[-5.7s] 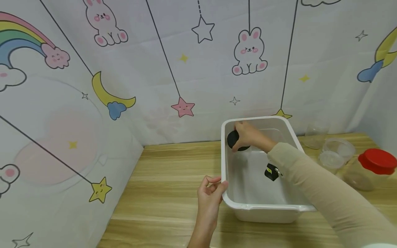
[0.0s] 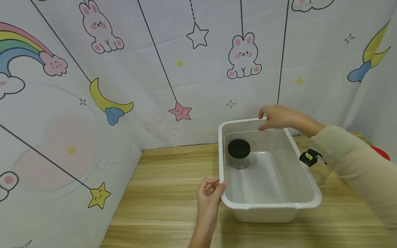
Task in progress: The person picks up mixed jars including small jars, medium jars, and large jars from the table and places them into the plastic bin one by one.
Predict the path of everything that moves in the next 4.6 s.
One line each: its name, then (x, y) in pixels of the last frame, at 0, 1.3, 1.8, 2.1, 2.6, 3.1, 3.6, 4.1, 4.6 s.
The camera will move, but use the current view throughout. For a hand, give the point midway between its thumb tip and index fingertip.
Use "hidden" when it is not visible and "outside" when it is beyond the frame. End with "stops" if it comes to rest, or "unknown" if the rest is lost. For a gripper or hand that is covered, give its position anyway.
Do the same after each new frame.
right hand: (255, 124) (296, 128) (309, 141) (311, 147) (312, 152) (313, 155) stops

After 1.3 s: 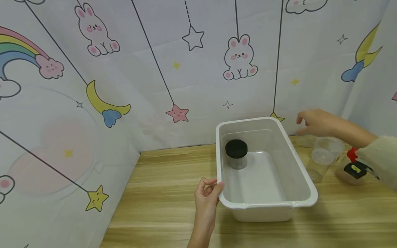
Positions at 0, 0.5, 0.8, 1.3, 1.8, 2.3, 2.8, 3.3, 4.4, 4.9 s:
slim clear jar with translucent lid: (319, 165) (319, 165) (319, 165) (319, 165) (319, 165) (319, 165) (319, 166) (320, 165) (318, 141) (312, 130)
right hand: (292, 129) (305, 141) (307, 148) (308, 153) (309, 155) (310, 157) (310, 158) (312, 155) (310, 130) (304, 119)

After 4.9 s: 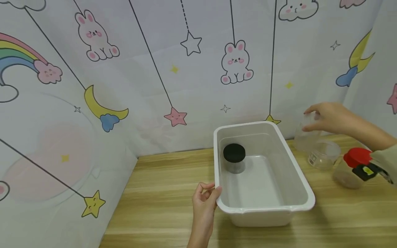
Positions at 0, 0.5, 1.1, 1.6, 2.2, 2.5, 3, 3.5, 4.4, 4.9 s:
slim clear jar with translucent lid: (308, 132) (301, 123) (291, 115) (281, 114) (274, 115) (269, 118) (265, 124) (261, 129) (258, 137) (258, 140)
right hand: (300, 122) (292, 112) (280, 104) (270, 103) (263, 105) (259, 108) (255, 114) (251, 120) (248, 129) (248, 132)

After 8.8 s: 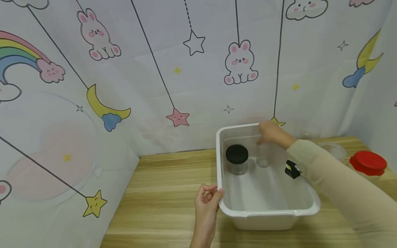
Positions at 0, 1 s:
right hand: (255, 139) (264, 124)

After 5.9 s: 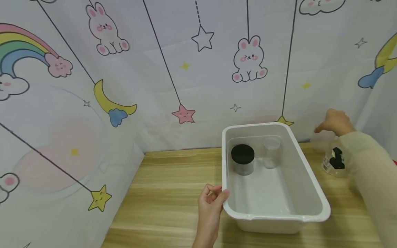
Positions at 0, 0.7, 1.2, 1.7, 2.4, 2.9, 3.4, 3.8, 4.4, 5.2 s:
tall clear plastic jar: hidden (327, 127) (329, 124) (329, 121) (326, 121) (320, 123) (309, 124) (298, 128) (283, 135) (268, 144)

